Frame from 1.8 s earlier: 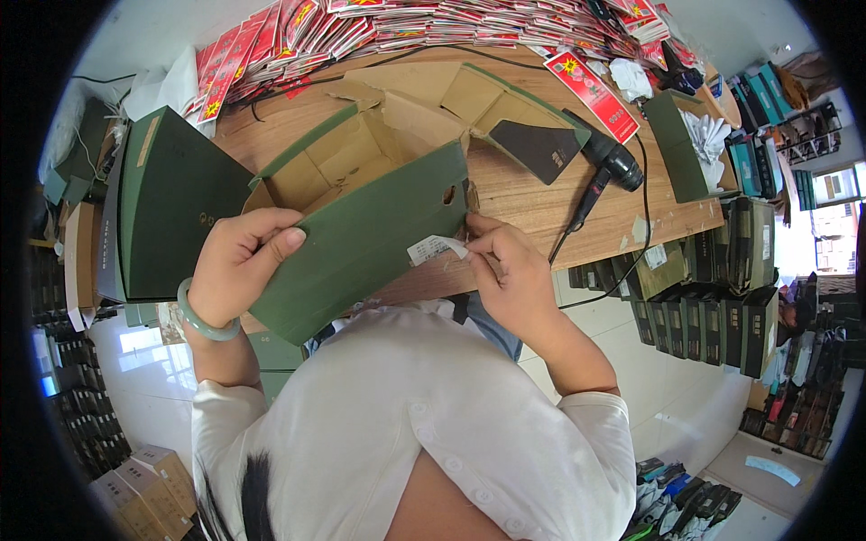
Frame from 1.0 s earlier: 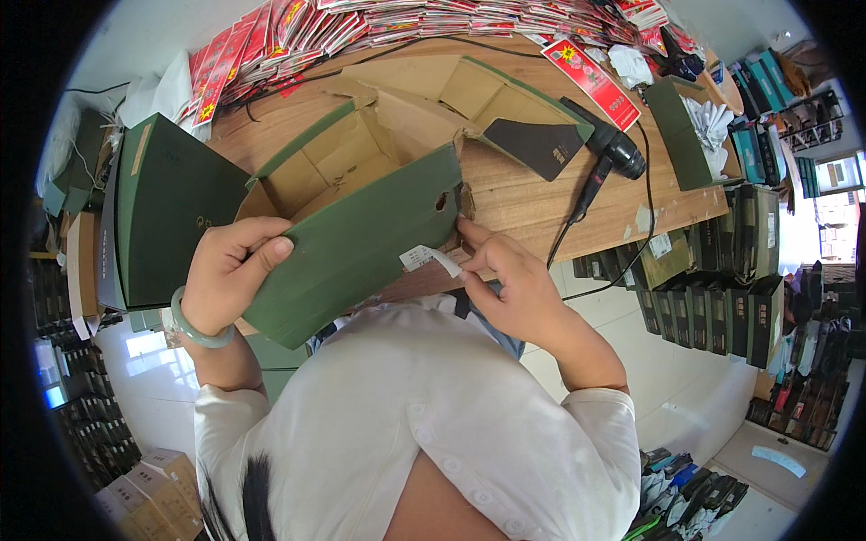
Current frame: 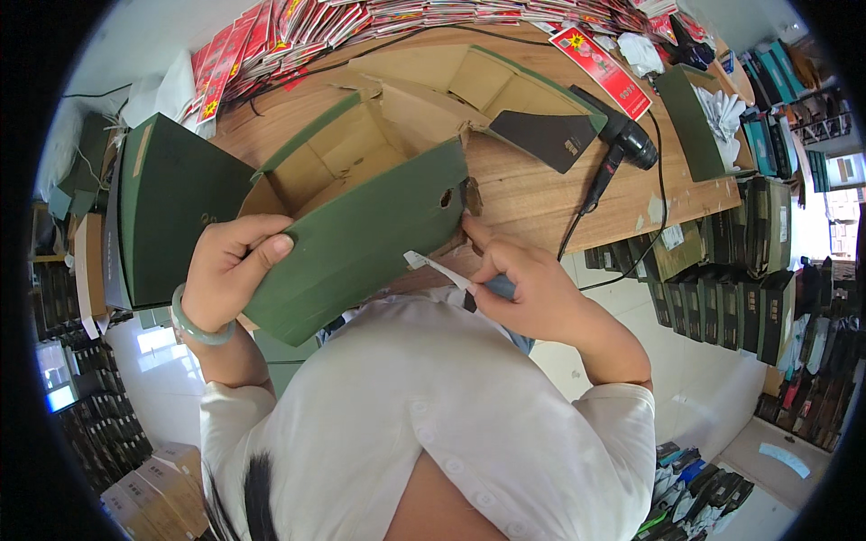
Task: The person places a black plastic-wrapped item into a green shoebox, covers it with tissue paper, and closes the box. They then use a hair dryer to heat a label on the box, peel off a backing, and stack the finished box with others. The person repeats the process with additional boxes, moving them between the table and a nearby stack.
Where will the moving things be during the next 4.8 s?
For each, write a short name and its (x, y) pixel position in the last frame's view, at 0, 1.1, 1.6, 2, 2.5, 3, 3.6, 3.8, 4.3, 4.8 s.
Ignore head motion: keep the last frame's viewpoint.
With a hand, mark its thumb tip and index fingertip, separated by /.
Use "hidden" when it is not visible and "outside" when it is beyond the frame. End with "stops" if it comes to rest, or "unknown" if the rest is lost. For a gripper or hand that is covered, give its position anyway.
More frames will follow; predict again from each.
torn green shoebox with hinged lid: (368, 200) (349, 177) (423, 91) (319, 142) stops
white barcode label: (437, 269) (484, 270) (545, 232) (547, 236) (524, 228) (341, 166) (237, 188) stops
closed green shoebox with dark side: (173, 210) (173, 210) (173, 210) (173, 217) (172, 218) (209, 251) (184, 260) (184, 259) (190, 255) (189, 250)
left hand: (285, 242)/(291, 234) (286, 214)/(290, 204) (426, 170)/(425, 150) (154, 181)/(100, 169) (158, 231)/(118, 191) (208, 314)/(152, 192) (221, 286)/(199, 211) (215, 289)/(198, 229) (223, 296)/(207, 249) (231, 305)/(215, 236)
right hand: (477, 292)/(486, 281) (499, 261)/(510, 259) (545, 239)/(515, 239) (546, 228)/(520, 244) (509, 237)/(504, 228) (323, 183)/(346, 155) (224, 209)/(259, 157) (223, 212)/(261, 161) (229, 204)/(268, 161) (220, 200)/(252, 146)

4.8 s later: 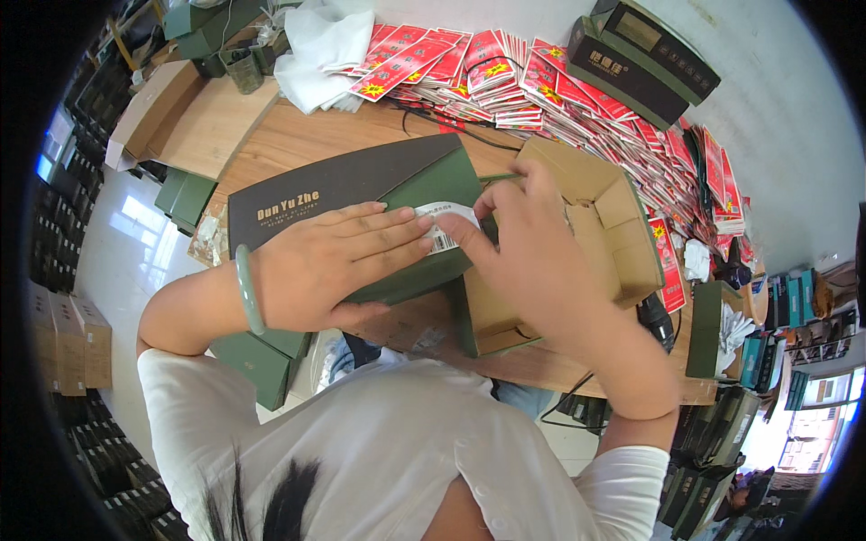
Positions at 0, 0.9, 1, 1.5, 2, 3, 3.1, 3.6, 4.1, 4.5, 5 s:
torn green shoebox with hinged lid: (582, 250) (582, 250) (582, 250) (582, 250) (582, 250) (582, 250) (582, 250) (582, 250) (529, 255) (547, 274) (497, 292)
white barcode label: (447, 225) (435, 230) (435, 230) (427, 231) (419, 232) (310, 330) (312, 321) hidden hidden hidden hidden
closed green shoebox with dark side: (356, 223) (358, 223) (359, 223) (357, 233) (352, 252) (272, 243) (280, 236) (279, 196) (274, 146) (286, 146) (286, 146)
left hand: (377, 305)/(423, 247) (378, 279)/(335, 281) (378, 278)/(334, 280) (381, 282)/(335, 286) (377, 273)/(339, 273) (210, 314)/(216, 296) (211, 310)/(206, 301) (246, 234)/(251, 219) (272, 205)/(252, 191) (405, 297)/(412, 278) (403, 284)/(413, 275)
right hand: (451, 226)/(496, 207) (427, 280)/(460, 192) (434, 275)/(482, 190) (346, 190)/(386, 111) (381, 145)/(436, 88) (315, 330)/(339, 270) (317, 321)/(337, 266) (414, 339)/(418, 305) (618, 295)/(599, 294) (589, 322)/(618, 308) (575, 336)/(583, 326)

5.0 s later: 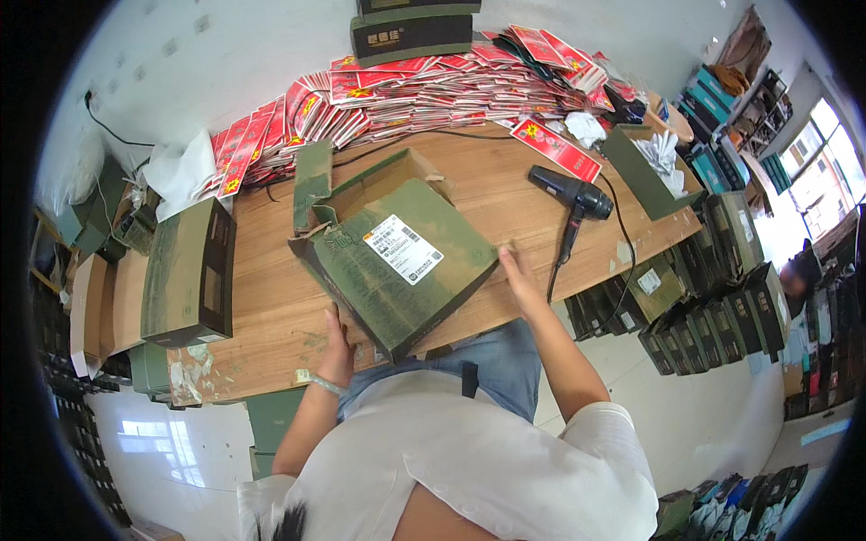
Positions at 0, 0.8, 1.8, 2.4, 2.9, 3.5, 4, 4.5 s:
torn green shoebox with hinged lid: (395, 260) (434, 273) outside hidden hidden (580, 465) stops
left hand: (326, 309)/(340, 303) (369, 325)/(377, 305) (438, 303)/(452, 291) (424, 322)/(438, 309) (367, 344)/(368, 321) (467, 318)/(478, 287) (482, 321)/(494, 281) (446, 317)/(464, 304)
right hand: (499, 251)/(508, 243) (495, 340)/(504, 309) outside (551, 511)/(545, 512) (596, 291)/(597, 290) (498, 447)/(497, 449) (501, 430)/(496, 432) (559, 391)/(557, 395)

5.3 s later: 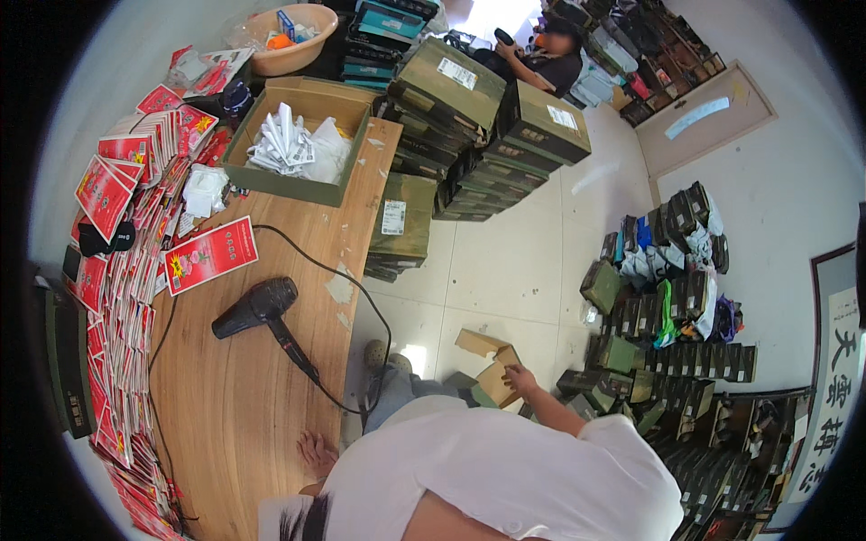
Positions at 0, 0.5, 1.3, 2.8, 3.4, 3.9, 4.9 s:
short stack of olive shoeboxes: (398, 226) (398, 226) (398, 226) (388, 241) (391, 234) (391, 284) (374, 356)
left hand: (323, 449)/(317, 434) (320, 447)/(317, 434) (381, 410)/(373, 405) (332, 308)/(334, 302) (345, 330)/(347, 324) (372, 373)/(373, 365) (456, 362)/(441, 375)
right hand: (505, 372)/(503, 371) (532, 413)/(532, 417) (532, 328)/(531, 326) (420, 209)/(418, 213) (429, 202)/(423, 206) (409, 262)/(402, 269) (455, 280)/(453, 281)

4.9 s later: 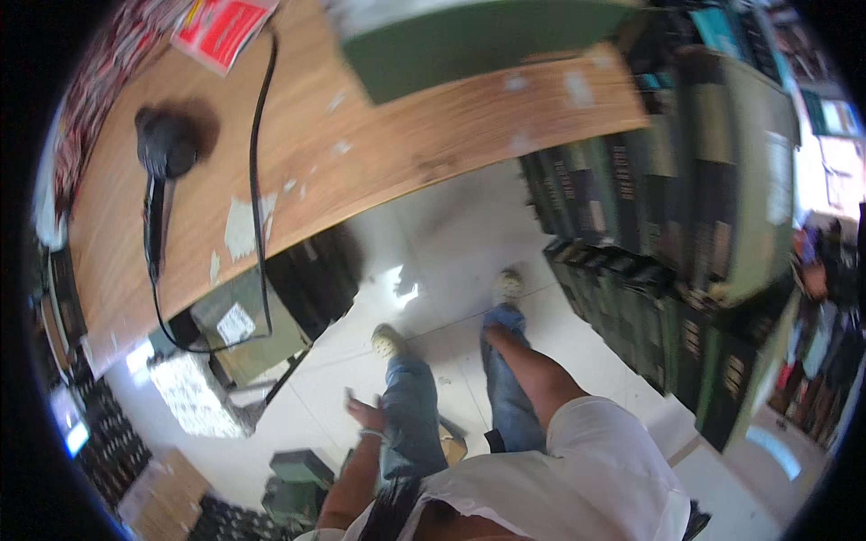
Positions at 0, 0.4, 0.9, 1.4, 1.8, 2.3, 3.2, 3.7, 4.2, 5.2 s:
tall stack of olive shoeboxes: (670, 345) (670, 345) (670, 345) (670, 345) (664, 319) (643, 314) (679, 313) (698, 302) (686, 313) (556, 374)
left hand: (373, 396)/(345, 387) (421, 379)/(421, 364) (489, 339)/(470, 312) (660, 290)/(619, 237) (736, 316)/(721, 286) (635, 271)/(623, 269) (629, 285)/(616, 283) (643, 284)/(629, 278) (616, 350)/(621, 333) (543, 513)/(527, 481)
right hand: (484, 332)/(483, 327) (578, 386)/(575, 385) (599, 441)/(593, 433) (801, 369)/(797, 355) (751, 415)/(746, 415) (762, 375)/(764, 372) (771, 373)/(768, 370) (775, 367)/(769, 368) (772, 367)/(775, 355) (714, 412)/(741, 371)

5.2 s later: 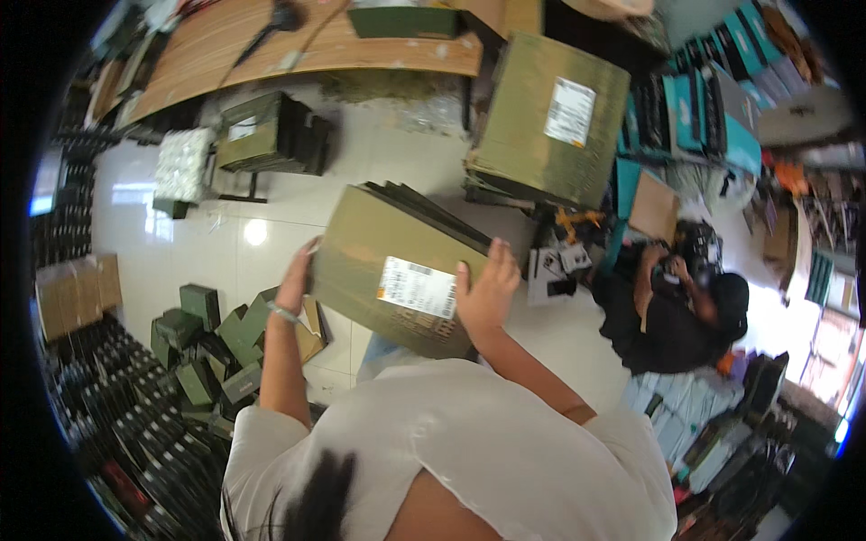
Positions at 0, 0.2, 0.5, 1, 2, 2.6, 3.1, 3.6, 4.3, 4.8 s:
tall stack of olive shoeboxes: (403, 270) (391, 277) (399, 274) (321, 255) (214, 221) (170, 208) (151, 191) (152, 192) (182, 176) (182, 176)
left hand: (306, 251)/(317, 241) (334, 244)/(337, 235) (344, 240)/(348, 228) (273, 223)/(282, 224) (215, 247)/(233, 245) (172, 229)/(196, 232) (153, 236)/(173, 224) (162, 226)/(187, 213) (266, 224)/(276, 226) (473, 129)/(458, 118)
right hand: (463, 266)/(501, 244) (479, 270)/(525, 255) (496, 265)/(526, 257) (413, 220)/(451, 205) (282, 204)/(306, 192) (228, 177)/(250, 167) (204, 195)/(236, 163) (206, 169)/(240, 145) (438, 261)/(457, 263) (537, 272)/(540, 274)

